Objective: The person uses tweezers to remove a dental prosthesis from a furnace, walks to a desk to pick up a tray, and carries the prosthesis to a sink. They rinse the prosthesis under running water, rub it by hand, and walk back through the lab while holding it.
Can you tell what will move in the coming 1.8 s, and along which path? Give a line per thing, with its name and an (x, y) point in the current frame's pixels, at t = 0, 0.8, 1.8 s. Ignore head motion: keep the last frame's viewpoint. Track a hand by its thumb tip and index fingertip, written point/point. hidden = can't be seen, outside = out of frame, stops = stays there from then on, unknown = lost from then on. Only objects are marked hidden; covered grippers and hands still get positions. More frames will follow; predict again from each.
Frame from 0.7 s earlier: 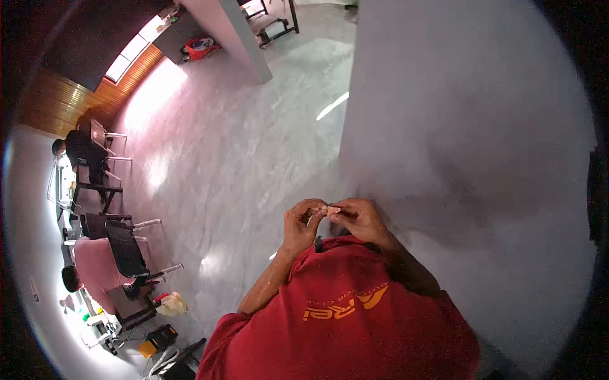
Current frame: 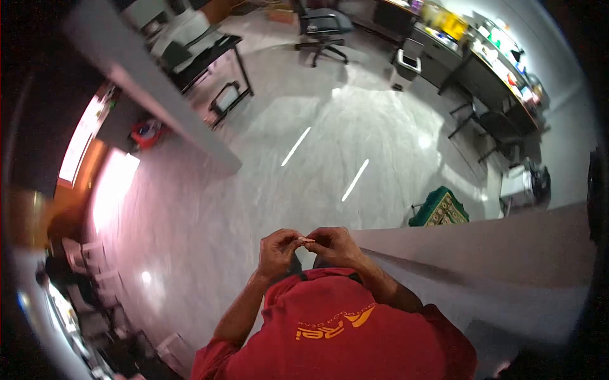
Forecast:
small pink dental prosthesis: (305, 239) (367, 65) (463, 50)
left hand: (301, 239)/(302, 238) (364, 63)/(364, 65) (462, 49)/(463, 49)
right hand: (308, 243)/(309, 239) (369, 66)/(370, 68) (470, 55)/(469, 57)

